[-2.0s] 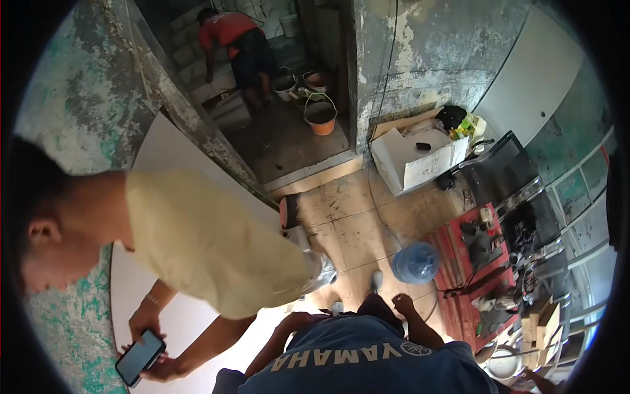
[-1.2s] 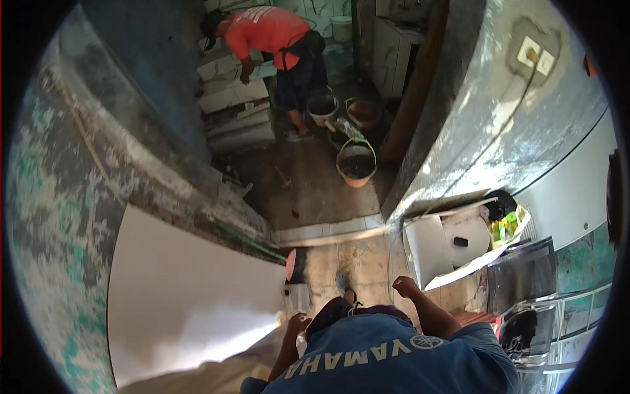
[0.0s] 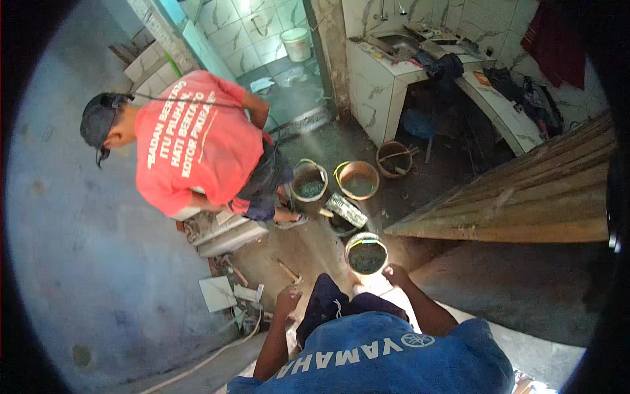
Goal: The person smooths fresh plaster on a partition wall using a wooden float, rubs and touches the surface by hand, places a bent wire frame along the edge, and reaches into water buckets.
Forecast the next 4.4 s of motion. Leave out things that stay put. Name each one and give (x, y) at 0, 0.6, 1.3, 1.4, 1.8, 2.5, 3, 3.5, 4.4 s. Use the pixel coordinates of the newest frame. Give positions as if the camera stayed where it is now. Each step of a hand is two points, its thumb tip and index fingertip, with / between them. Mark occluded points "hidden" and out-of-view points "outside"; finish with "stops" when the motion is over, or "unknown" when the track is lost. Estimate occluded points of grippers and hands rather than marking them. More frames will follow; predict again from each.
left hand: (302, 294)/(295, 286) (294, 228)/(292, 212) (293, 189)/(291, 186) (293, 173)/(289, 172) (259, 121)/(252, 120) (231, 139)/(230, 134) unknown
right hand: (381, 272)/(384, 273) (375, 213)/(376, 213) (375, 150)/(383, 154) (361, 127)/(367, 129) (330, 95)/(334, 96) (321, 92)/(329, 95) (314, 107)/(319, 111) (319, 107)/(324, 111) (311, 85)/(317, 92)

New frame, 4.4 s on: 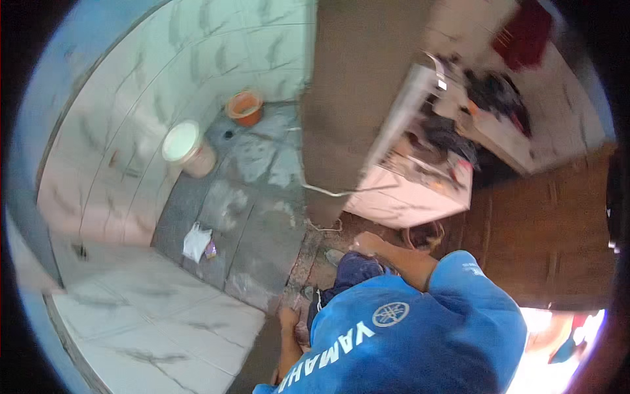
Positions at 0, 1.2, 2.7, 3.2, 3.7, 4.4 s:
folded brown paper smoothing pad: hidden (469, 124) (281, 324) (286, 315) (284, 310) (282, 312)
left hand: (300, 311)/(294, 309) (256, 272)/(250, 264) (267, 295)/(280, 312) (277, 307)/(285, 309) (278, 309)/(278, 308) (282, 312)/(280, 311)
right hand: (351, 251)/(359, 250) (458, 133)/(463, 128) (240, 320)/(241, 327) (251, 309)/(250, 314) (258, 299)/(259, 303) (254, 295)/(258, 299)

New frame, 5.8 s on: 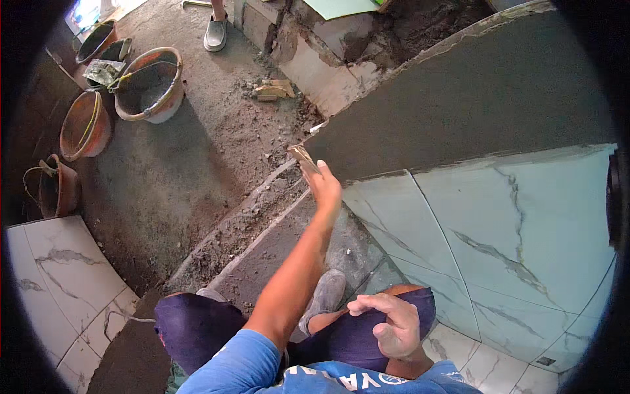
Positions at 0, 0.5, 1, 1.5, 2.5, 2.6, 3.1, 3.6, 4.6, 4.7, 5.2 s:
folded brown paper smoothing pad: (305, 163) (410, 159) (422, 148) (349, 150) (165, 138) (144, 166) (157, 167) (104, 230) hidden hidden hidden
left hand: (323, 158)/(304, 157) (411, 180)/(375, 140) (424, 181)/(396, 128) (304, 174)/(332, 135) (120, 237)/(147, 157) (115, 250)/(145, 171) (203, 324)/(192, 318) unknown
right hand: (373, 333)/(360, 297) (377, 322)/(364, 291) (379, 311)/(373, 288) (425, 299)/(422, 261) (253, 252)/(220, 172) (238, 268)/(196, 189) (190, 171)/(179, 149) (117, 232)/(112, 212) unknown

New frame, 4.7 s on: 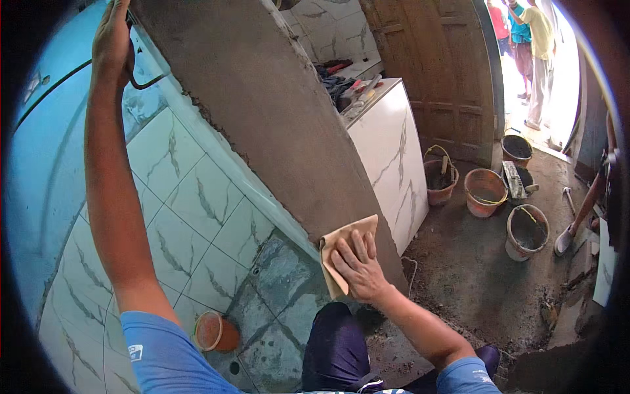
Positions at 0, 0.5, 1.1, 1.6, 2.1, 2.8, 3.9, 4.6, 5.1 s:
folded brown paper smoothing pad: (348, 253) (333, 162) (348, 205) (236, 41) (261, 154) (241, 30) (275, 144) (335, 246) (308, 160)
left hand: outside outside/(124, 6) (122, 5)/outside (122, 10)/outside (125, 8)/outside (126, 5)/outside unknown
right hand: (319, 261)/(309, 227) (317, 229)/(309, 184) (322, 219)/(322, 176) (254, 122)/(225, 69) (268, 172)/(227, 130) (273, 115)/(249, 63) (296, 207)/(275, 167) (340, 274)/(326, 256) (344, 213)/(331, 184)

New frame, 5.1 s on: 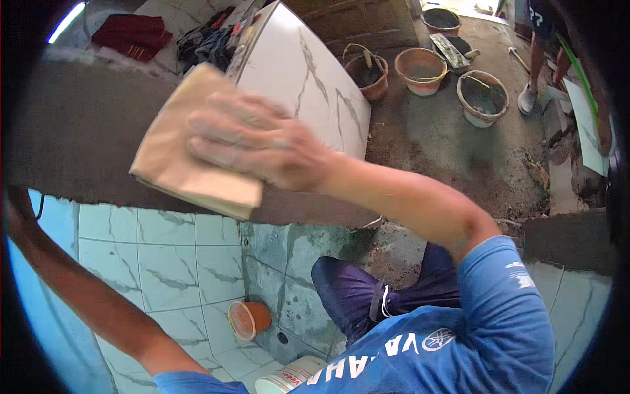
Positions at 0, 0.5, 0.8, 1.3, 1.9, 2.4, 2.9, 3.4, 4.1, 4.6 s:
folded brown paper smoothing pad: (202, 146) (347, 155) (157, 129) (363, 152) (77, 95) (278, 141) (344, 209) (237, 158) (301, 202) (399, 176)
right hand: (266, 172)/(235, 154) (352, 182)/(344, 154) (204, 154)/(171, 144) (373, 176)/(366, 152) (131, 126)/(83, 119) (289, 167)/(269, 142) (353, 223)/(336, 210) (275, 191)/(255, 170) (316, 225)/(292, 216) (405, 189)/(399, 173)

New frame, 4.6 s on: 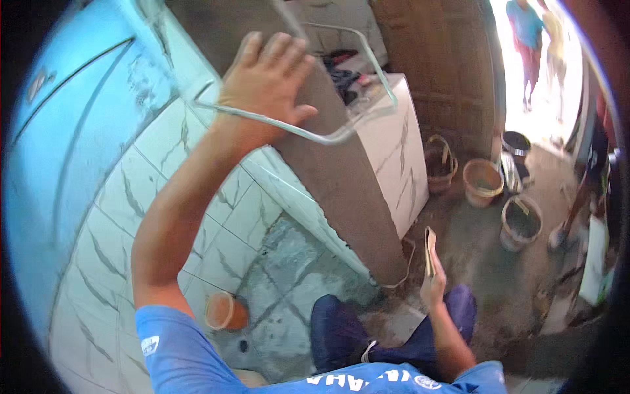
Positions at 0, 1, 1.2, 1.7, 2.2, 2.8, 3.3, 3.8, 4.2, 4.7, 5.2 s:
folded brown paper smoothing pad: (430, 253) (438, 282) (437, 281) (436, 277) (437, 277) (437, 275) (437, 275) (430, 263) (436, 273) (435, 278) (433, 280)
left hand: (308, 104)/(305, 54) (279, 151)/(268, 158) (233, 72)/(223, 86) (241, 80)/(237, 96) (261, 107)/(255, 125) (364, 173)/(357, 171) (279, 165)/(279, 158) (255, 141)/(253, 129) (288, 150)/(274, 131) (277, 141)/(272, 149) (284, 159)/(282, 175)
right hand: (430, 266)/(432, 250) (438, 298)/(439, 283) (437, 295)/(439, 281) (438, 292)/(439, 279) (437, 292)/(439, 278) (437, 289)/(439, 277) (437, 290)/(439, 280) (430, 278)/(431, 273) (435, 288)/(437, 282) (435, 290)/(436, 286) (433, 293)/(434, 288)

